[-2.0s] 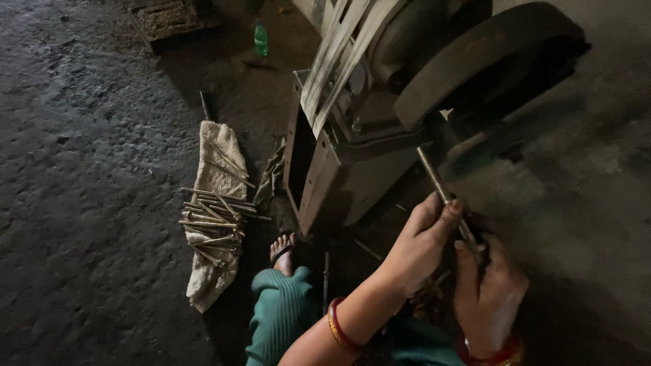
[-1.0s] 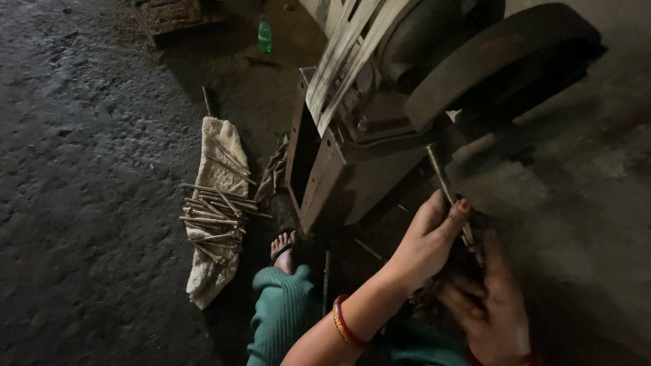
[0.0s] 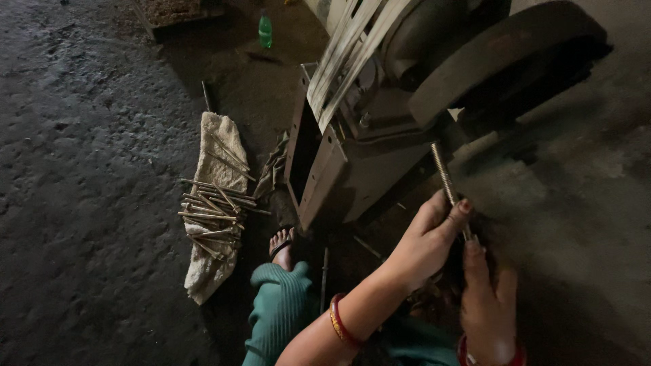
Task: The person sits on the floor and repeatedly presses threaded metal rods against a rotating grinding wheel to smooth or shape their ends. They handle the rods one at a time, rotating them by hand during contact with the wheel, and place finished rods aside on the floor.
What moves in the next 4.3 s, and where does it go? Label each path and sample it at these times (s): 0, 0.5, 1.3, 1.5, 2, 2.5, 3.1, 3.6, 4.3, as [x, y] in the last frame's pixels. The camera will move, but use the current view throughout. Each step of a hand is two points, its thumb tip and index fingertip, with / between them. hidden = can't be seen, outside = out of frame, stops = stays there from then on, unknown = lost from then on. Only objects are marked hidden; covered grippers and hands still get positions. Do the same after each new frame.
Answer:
threaded metal rod with nut: [455, 201] [454, 201] [456, 209] [456, 211] [462, 218] [459, 219] [460, 222] [460, 222] [455, 216]
left hand: [466, 203]/[476, 210] [467, 196]/[480, 200] [468, 208]/[481, 203] [467, 208]/[478, 207] [469, 212]/[484, 216] [472, 216]/[484, 207] [470, 219]/[483, 214] [473, 221]/[486, 211] [464, 213]/[479, 206]
right hand: [463, 263]/[473, 238] [457, 272]/[458, 237] [477, 255]/[454, 257] [453, 279]/[458, 242] [471, 264]/[468, 257] [477, 277]/[476, 250] [468, 268]/[463, 265] [477, 269]/[466, 255] [455, 263]/[481, 256]

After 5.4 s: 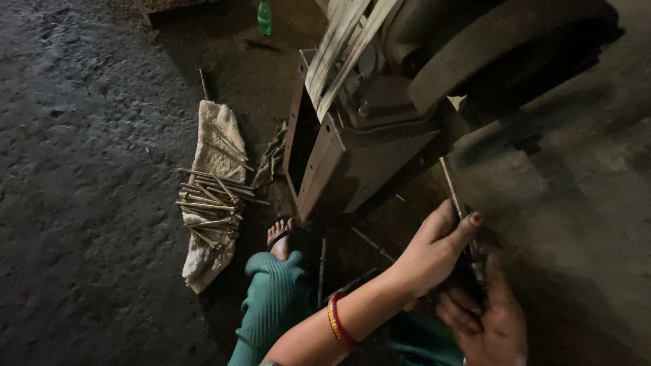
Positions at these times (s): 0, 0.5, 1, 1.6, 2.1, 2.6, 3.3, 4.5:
threaded metal rod with nut: [464, 218] [468, 223] [466, 225] [462, 223] [461, 220] [462, 215] [465, 217] [464, 202]
right hand: [474, 263]/[458, 256] [478, 268]/[479, 260] [494, 265]/[461, 276] [471, 267]/[465, 264] [467, 279]/[474, 260] [494, 253]/[458, 267] [483, 256]/[470, 249] [478, 247]/[492, 238]

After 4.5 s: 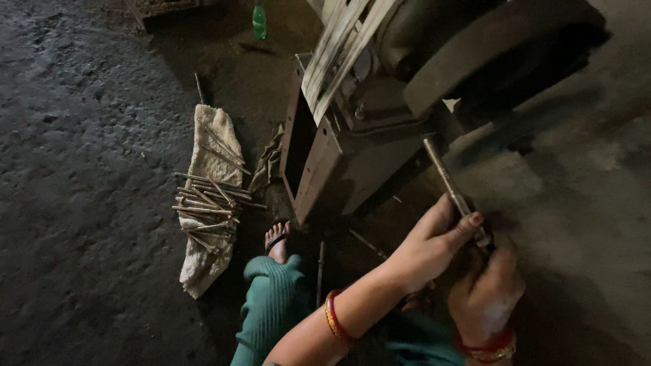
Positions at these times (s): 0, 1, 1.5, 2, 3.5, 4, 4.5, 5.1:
left hand: [477, 215]/[483, 209] [469, 207]/[478, 198] [467, 202]/[477, 204] [470, 210]/[476, 207] [471, 207]/[477, 202] [468, 207]/[474, 204] [464, 200]/[472, 199] [469, 203]/[471, 204]
right hand: [474, 246]/[488, 236] [445, 283]/[473, 236] [463, 242]/[467, 230] [475, 240]/[453, 241] [451, 274]/[484, 238] [494, 238]/[456, 249] [464, 240]/[465, 232] [457, 262]/[447, 236]

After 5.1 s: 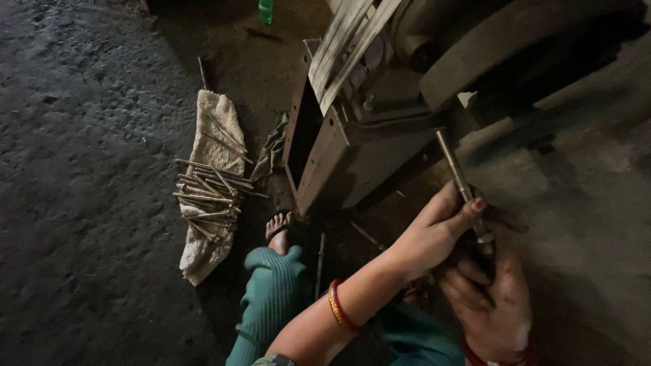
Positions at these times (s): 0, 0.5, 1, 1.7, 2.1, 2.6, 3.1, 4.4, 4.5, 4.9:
right hand: [467, 262]/[456, 235] [473, 233]/[490, 233] [465, 263]/[486, 235] [509, 242]/[467, 247] [469, 233]/[478, 235] [495, 238]/[474, 253] [453, 259]/[477, 231] [482, 243]/[476, 247] [479, 252]/[492, 226] [461, 268]/[499, 226]

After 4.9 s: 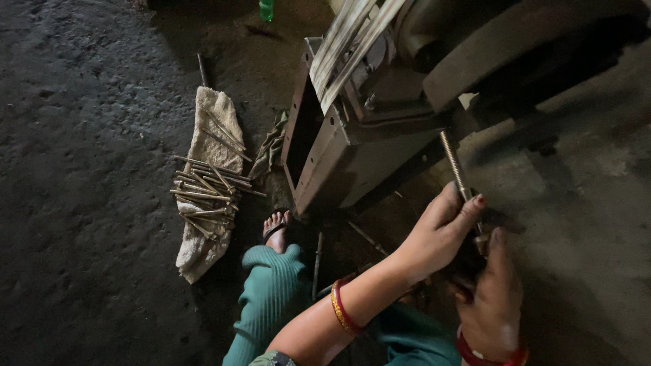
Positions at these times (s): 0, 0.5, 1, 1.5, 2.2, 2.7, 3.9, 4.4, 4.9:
threaded metal rod with nut: [465, 192] [470, 202] [474, 209] [476, 217] [471, 208] [474, 223] [464, 246] [432, 195] [440, 197]
left hand: [481, 200]/[482, 202] [482, 207]/[487, 217] [490, 215]/[493, 211] [495, 224]/[491, 220] [488, 213]/[487, 215] [492, 236]/[499, 222] [511, 247]/[503, 253] [460, 197]/[449, 185] [467, 196]/[453, 181]
right hand: [458, 270]/[497, 229] [479, 243]/[491, 247] [484, 271]/[495, 255] [464, 286]/[511, 256] [507, 245]/[477, 250] [504, 269]/[485, 277] [425, 275]/[420, 272] [389, 229]/[385, 217] [397, 231]/[391, 223]

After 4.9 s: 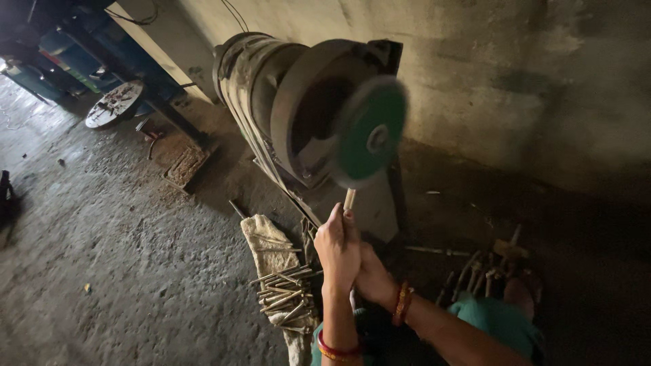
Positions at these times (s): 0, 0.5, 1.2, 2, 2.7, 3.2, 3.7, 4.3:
threaded metal rod with nut: [347, 217] [349, 217] [351, 218] [350, 218] [350, 217] [349, 217] [363, 264] [386, 244]
left hand: [348, 210]/[341, 202] [350, 210]/[344, 200] [351, 211]/[347, 202] [351, 210]/[350, 207] [352, 212]/[349, 207] [350, 211]/[345, 202] [360, 270]/[375, 254] [385, 276]/[395, 243]
right hand: [340, 259]/[335, 255] [342, 259]/[336, 253] [341, 258]/[337, 259] [343, 257]/[336, 257] [339, 257]/[337, 255] [342, 257]/[336, 251] [376, 259]/[369, 243] [415, 274]/[400, 267]

